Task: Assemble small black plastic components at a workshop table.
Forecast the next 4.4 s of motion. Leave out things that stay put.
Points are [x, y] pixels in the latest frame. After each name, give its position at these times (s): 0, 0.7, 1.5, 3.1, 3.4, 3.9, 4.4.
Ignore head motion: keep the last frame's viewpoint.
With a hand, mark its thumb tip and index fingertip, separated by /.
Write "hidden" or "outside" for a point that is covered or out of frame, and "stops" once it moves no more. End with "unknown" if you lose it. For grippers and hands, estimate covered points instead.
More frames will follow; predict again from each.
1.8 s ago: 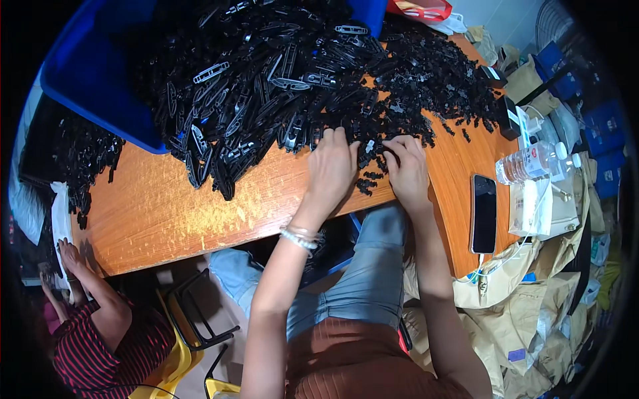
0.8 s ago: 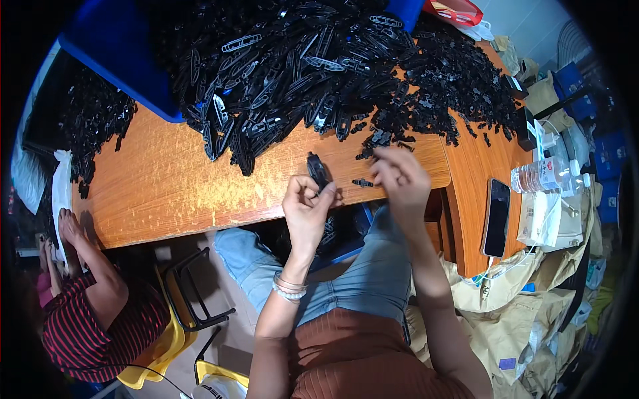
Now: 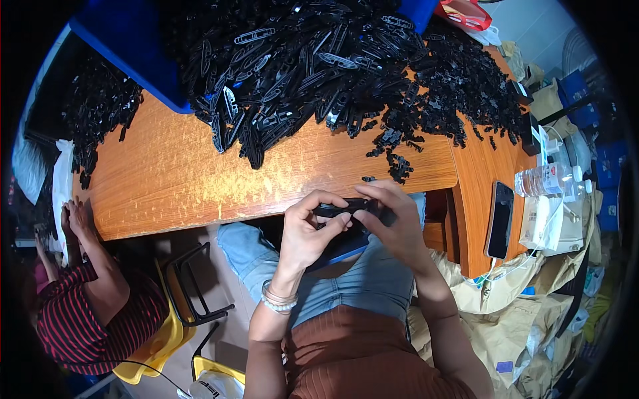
long black plastic housing: hidden [332, 107] [330, 215] hidden hidden hidden hidden
long black plastic housing: hidden hidden hidden [347, 184] [350, 197] [342, 209] hidden
small black plastic clip: [368, 179] [366, 179] [345, 209] hidden hidden hidden hidden
small black plastic clip: hidden hidden hidden [363, 185] [357, 197] [356, 206] hidden
left hand: [345, 217]/[344, 203] [341, 114]/[324, 101] [337, 223]/[333, 202] [335, 189]/[337, 169] [349, 218]/[349, 190] [345, 216]/[345, 202] [349, 150]/[347, 138]
right hand: [362, 214]/[358, 198] [377, 178]/[373, 171] [361, 211]/[358, 200] [372, 188]/[365, 178] [365, 206]/[364, 196] [360, 218]/[356, 201] [380, 185]/[373, 172]

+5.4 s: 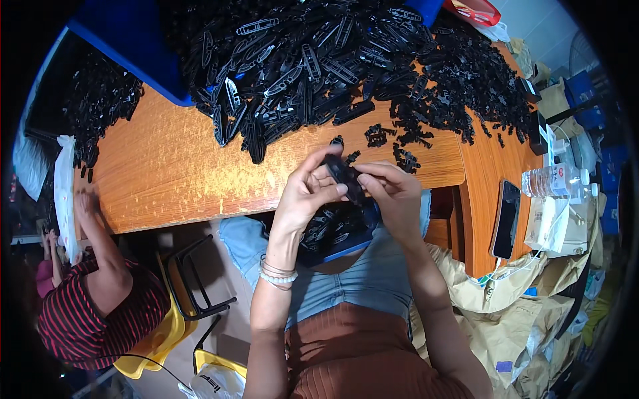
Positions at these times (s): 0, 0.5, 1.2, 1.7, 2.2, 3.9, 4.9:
long black plastic housing: [344, 178] [336, 188] hidden hidden hidden hidden hidden
long black plastic housing: [335, 146] [335, 146] [335, 146] [324, 185] [335, 209] hidden hidden
long black plastic housing: hidden [257, 144] [257, 144] [257, 144] [257, 144] [327, 207] hidden
small black plastic clip: [354, 173] [346, 184] hidden hidden hidden hidden hidden
small black plastic clip: [352, 157] [352, 157] [352, 157] [360, 184] [349, 204] hidden hidden
left hand: [345, 186]/[338, 151] [347, 195]/[344, 180] [325, 178]/[322, 168] [335, 196]/[328, 171] [346, 217]/[345, 200] [340, 215]/[337, 197] [309, 168]/[313, 146]
right hand: [363, 178]/[357, 166] [361, 188]/[358, 181] [353, 204]/[346, 196] [369, 177]/[358, 166] [364, 208]/[360, 197] [356, 207]/[350, 200] [375, 141]/[371, 135]

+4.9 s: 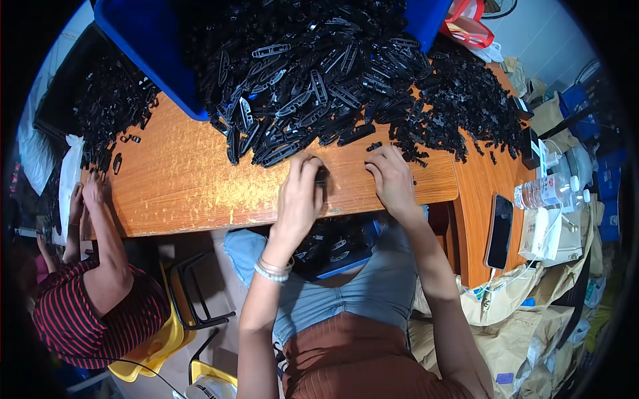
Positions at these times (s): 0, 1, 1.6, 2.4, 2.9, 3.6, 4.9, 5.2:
long black plastic housing: [321, 180] [340, 219] hidden hidden hidden hidden hidden hidden
long black plastic housing: hidden hidden hidden [331, 201] [344, 214] [335, 221] hidden hidden
long black plastic housing: hidden hidden hidden hidden hidden hidden [326, 196] [342, 210]
small black plastic clip: hidden hidden hidden [354, 183] [348, 205] [348, 218] hidden hidden
small black plastic clip: hidden hidden hidden [368, 142] [368, 142] [368, 142] [356, 184] [342, 191]
left hand: [314, 184]/[319, 163] [343, 230]/[342, 217] [284, 165]/[278, 152] [331, 208]/[325, 195] [334, 226]/[329, 209] [339, 228]/[336, 217] [325, 205]/[320, 190] [334, 217]/[332, 198]
right hand: [375, 160]/[371, 155] [356, 226]/[356, 210] [366, 199]/[362, 197] [365, 190]/[367, 186] [359, 212]/[355, 204] [353, 230]/[348, 217] [365, 183]/[356, 175] [356, 200]/[352, 190]

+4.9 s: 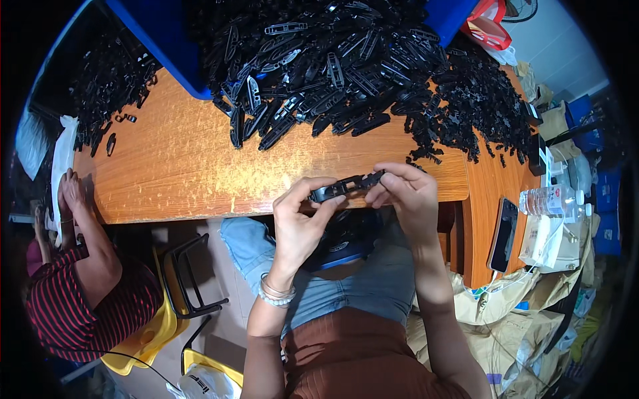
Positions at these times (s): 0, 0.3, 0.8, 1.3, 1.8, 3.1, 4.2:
long black plastic housing: [337, 189] [355, 206] [341, 213] [341, 214] hidden hidden hidden
small black plastic clip: [372, 179] [358, 186] [356, 211] [356, 210] hidden hidden hidden
left hand: [336, 198]/[331, 182] [346, 212]/[344, 192] [353, 222]/[351, 204] [350, 222]/[350, 205] [343, 180]/[342, 176] [332, 179]/[325, 166] [362, 151]/[360, 138]
right hand: [382, 178]/[371, 168] [371, 195]/[367, 185] [374, 210]/[371, 204] [371, 214]/[372, 205] [364, 236]/[360, 224] [378, 179]/[378, 174] [380, 214]/[376, 208]

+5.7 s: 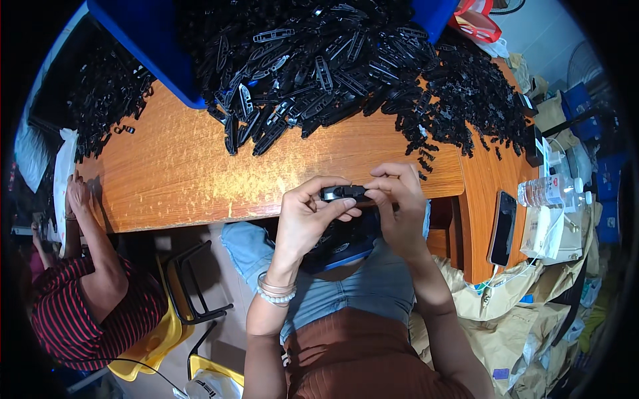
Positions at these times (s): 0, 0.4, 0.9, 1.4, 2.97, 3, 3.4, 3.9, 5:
long black plastic housing: [342, 193] [352, 215] hidden hidden hidden hidden hidden hidden hidden
long black plastic housing: hidden hidden hidden [322, 170] [346, 206] [346, 206] [351, 208] hidden hidden
small black plastic clip: [356, 191] [367, 213] hidden hidden hidden hidden hidden hidden hidden
left hand: [349, 201]/[349, 183] [352, 219]/[355, 208] [332, 120]/[332, 107] [335, 180]/[325, 161] [349, 214]/[350, 200] [349, 214]/[350, 200] [344, 204]/[353, 197] [335, 128]/[337, 124] [345, 195]/[342, 182]
right hand: [373, 186]/[372, 182] [366, 223]/[363, 210] [413, 127]/[410, 121] [399, 127]/[400, 122] [368, 207]/[364, 195] [365, 211]/[361, 197] [366, 214]/[361, 202] [399, 118]/[394, 110] [364, 187]/[361, 182]

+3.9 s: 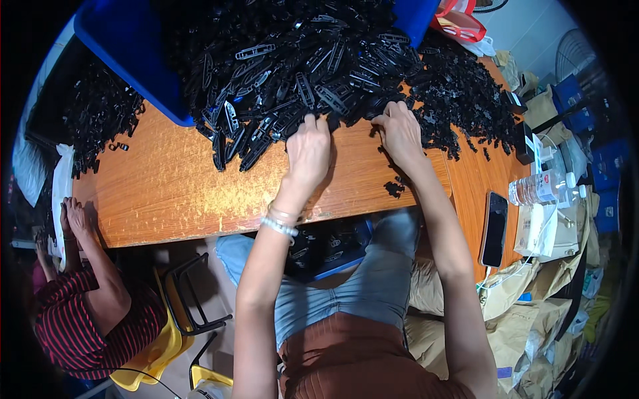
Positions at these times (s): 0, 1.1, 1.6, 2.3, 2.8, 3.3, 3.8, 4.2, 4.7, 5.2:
long black plastic housing: hidden [322, 200] [330, 230] hidden hidden hidden hidden hidden hidden hidden
long black plastic housing: hidden [331, 144] [331, 144] [322, 168] [328, 197] [333, 211] [330, 215] [337, 236] hidden hidden
small black plastic clip: hidden hidden hidden [373, 133] [345, 191] [344, 207] hidden hidden hidden hidden
left hand: [319, 140]/[320, 135] [328, 206]/[325, 193] [324, 200]/[331, 192] [312, 171]/[315, 163] [330, 206]/[327, 188] [339, 219]/[331, 196] [334, 223]/[328, 211] [320, 203]/[325, 198] [299, 136]/[292, 128] [307, 195]/[310, 182]
right hand: [381, 125]/[376, 118] [346, 198]/[343, 193] [351, 229]/[340, 216] [381, 141]/[381, 135] [354, 192]/[353, 188] [356, 206]/[353, 202] [347, 221]/[348, 203] [353, 244]/[347, 238] [393, 152]/[396, 149] [368, 163]/[370, 157]

